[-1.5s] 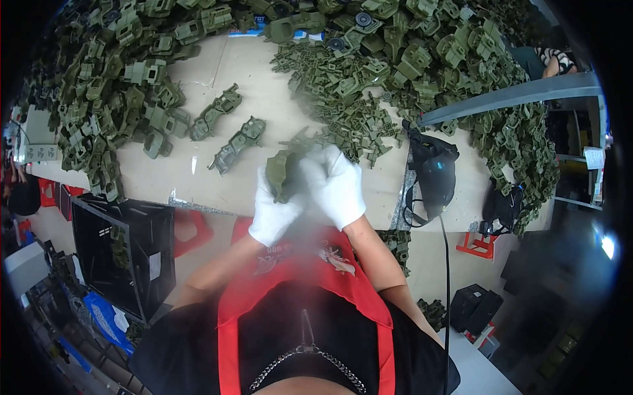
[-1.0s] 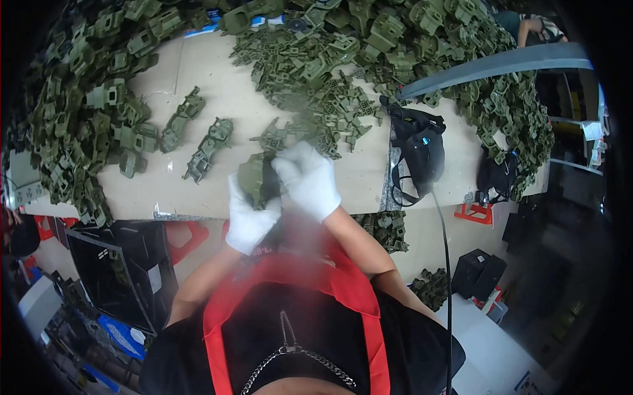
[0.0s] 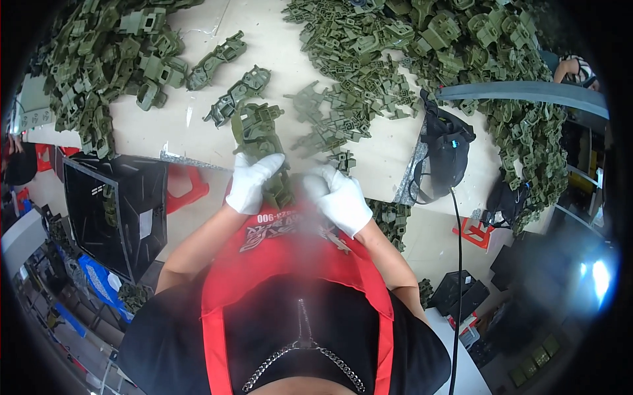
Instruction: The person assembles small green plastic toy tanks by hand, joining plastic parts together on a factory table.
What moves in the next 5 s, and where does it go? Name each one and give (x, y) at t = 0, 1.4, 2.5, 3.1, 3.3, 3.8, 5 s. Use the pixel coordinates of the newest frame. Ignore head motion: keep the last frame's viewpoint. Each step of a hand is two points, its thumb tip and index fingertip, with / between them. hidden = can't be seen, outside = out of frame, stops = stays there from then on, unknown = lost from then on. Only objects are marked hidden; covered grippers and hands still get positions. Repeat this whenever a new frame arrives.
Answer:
green plastic toy body half: (263, 153) (230, 156) (198, 164) (204, 152) (213, 153) (232, 124) (212, 141)
green plastic toy body half: (237, 96) (237, 96) (268, 126) (272, 97) (239, 141) (244, 110) (215, 149)
left hand: (274, 159)/(271, 145) (245, 161)/(241, 140) (193, 161)/(198, 145) (174, 153)/(211, 131) (176, 152)/(227, 125) (256, 131)/(260, 97) (218, 152)/(227, 103)
right hand: (311, 184)/(311, 174) (276, 169)/(269, 154) (274, 101)/(274, 90) (272, 91)/(273, 77) (250, 126)/(240, 111) (254, 114)/(248, 92) (271, 175)/(269, 125)

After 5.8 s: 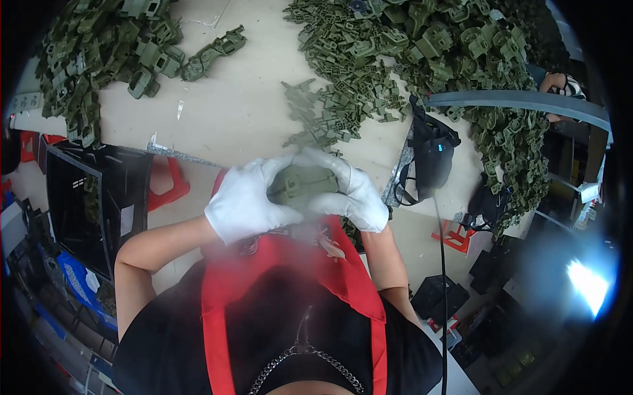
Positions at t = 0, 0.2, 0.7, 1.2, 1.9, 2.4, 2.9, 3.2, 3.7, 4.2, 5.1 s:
green plastic toy body half: (303, 179) (302, 175) (277, 173) (279, 184) (260, 186) (264, 176) (275, 182) (278, 182) (287, 150) (323, 169) (387, 127)
green plastic toy body half: (303, 190) (302, 185) (279, 181) (279, 189) (259, 191) (265, 179) (276, 187) (279, 186) (288, 161) (323, 174) (387, 131)
left hand: (296, 216)/(287, 155) (295, 214)/(289, 160) (274, 194)/(276, 141) (266, 196)/(249, 147) (250, 177)/(262, 164) (272, 200)/(261, 157) (269, 192)/(267, 161) (275, 194)/(270, 160) (241, 174)/(239, 131) (319, 210)/(310, 161) (383, 172)/(373, 145)
right hand: (311, 209)/(308, 155) (305, 200)/(305, 152) (313, 171)/(310, 148) (298, 173)/(299, 142) (278, 197)/(277, 178) (269, 181)/(276, 168) (280, 212)/(281, 161) (278, 195)/(273, 170) (344, 168)/(374, 95) (322, 196)/(329, 145) (381, 149)/(400, 111)

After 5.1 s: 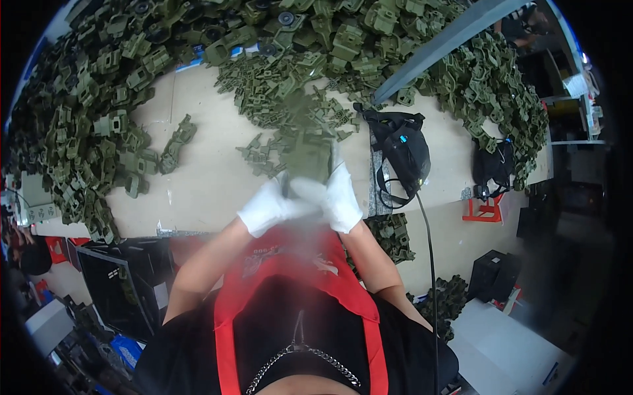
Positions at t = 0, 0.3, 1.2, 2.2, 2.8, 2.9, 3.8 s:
green plastic toy body half: (309, 158) (294, 159) hidden hidden hidden hidden hidden
green plastic toy body half: (311, 161) (294, 163) hidden hidden hidden hidden hidden
green plastic toy body half: (177, 144) (177, 144) (177, 143) (213, 156) (213, 156) (213, 156) (211, 198)
green plastic toy body half: hidden hidden hidden (197, 123) (204, 97) (199, 111) (226, 134)
green plastic toy vehicle body: hidden hidden (134, 193) (134, 193) (137, 190) (125, 226) (129, 210)
left hand: (321, 199)/(313, 176) (323, 181)/(329, 176) (188, 152)/(172, 141) (169, 146)/(159, 141) (130, 195)/(122, 202) (129, 230)/(126, 247) (200, 210)/(210, 194)
right hand: (297, 184)/(319, 135) (309, 179)/(322, 146) (335, 122)/(331, 116) (223, 124)/(222, 114) (215, 125)/(217, 110) (214, 137)/(211, 124) (246, 143)/(241, 142)

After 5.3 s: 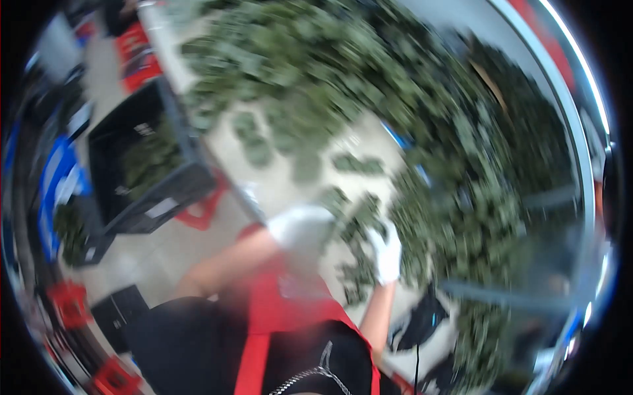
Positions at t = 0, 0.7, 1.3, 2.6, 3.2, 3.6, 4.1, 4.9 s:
green plastic toy body half: (331, 209) (327, 238) (328, 235) (316, 235) (308, 236) (311, 229) (299, 208) (317, 217)
green plastic toy body half: (362, 217) (376, 217) (376, 217) (376, 217) (376, 217) (376, 217) (355, 207) (361, 212)
left hand: (322, 218)/(332, 207) (339, 242)/(344, 214) (336, 251)/(340, 227) (328, 246)/(329, 233) (315, 255)/(319, 240) (315, 250)/(323, 234) (304, 202)/(308, 194) (313, 198)/(333, 209)
right hand: (370, 230)/(376, 218) (360, 238)/(362, 231) (352, 234)/(356, 235) (324, 278)/(325, 268) (317, 270)/(322, 270) (318, 260)/(320, 266) (344, 228)/(343, 230) (349, 226)/(356, 214)

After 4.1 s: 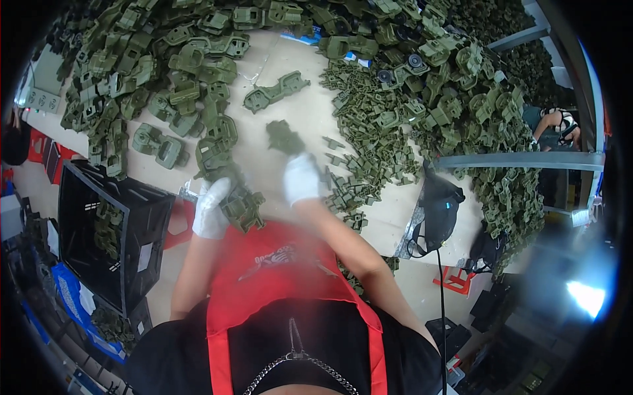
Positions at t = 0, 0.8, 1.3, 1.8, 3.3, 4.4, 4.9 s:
green plastic toy body half: (228, 185) (247, 184) (251, 171) (253, 164) (282, 216) (342, 219) (488, 188)
green plastic toy body half: (287, 140) (256, 178) (261, 172) (256, 177) (280, 225) (379, 234) (493, 191)
left hand: (223, 181)/(227, 164) (218, 180)/(259, 163) (270, 178)/(267, 148) (257, 174)/(267, 156) (282, 233)/(274, 204) (334, 241)/(347, 199) (380, 190)/(372, 158)
right hand: (294, 163)/(296, 164) (276, 180)/(275, 163) (277, 165)/(280, 144) (290, 186)/(287, 171) (296, 225)/(301, 198) (342, 247)/(347, 213) (497, 197)/(492, 189)

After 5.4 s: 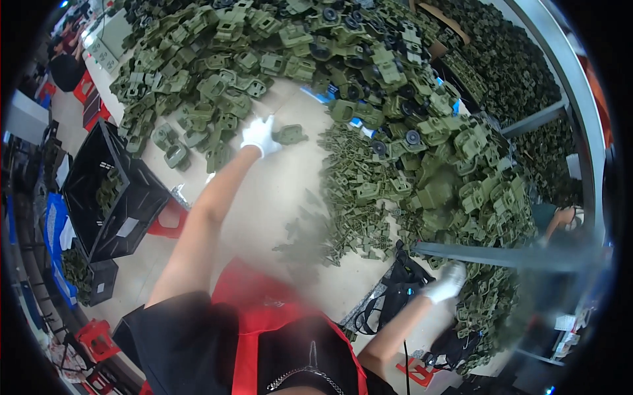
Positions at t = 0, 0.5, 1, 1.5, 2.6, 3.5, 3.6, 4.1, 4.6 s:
green plastic toy body half: hidden (213, 87) (253, 189) (251, 208) (237, 214) (249, 207) (251, 208) (244, 219) (232, 205)
green plastic toy body half: hidden hidden (255, 190) (259, 209) (256, 174) stops
left hand: (279, 146)/(271, 117) (220, 91)/(202, 84) (248, 211)/(240, 185) (245, 230)/(252, 192) (249, 217)/(263, 181) (255, 225)/(257, 203) (257, 226)/(259, 204) (248, 222)/(255, 209) (235, 206)/(242, 204)
right hand: (456, 267)/(460, 263) (298, 239)/(297, 234) (260, 182)/(285, 170) (247, 235)/(274, 204) (259, 203)/(267, 196) (269, 209)/(273, 211) (261, 213)/(264, 214) (313, 221)/(323, 214) (253, 249)/(261, 238)

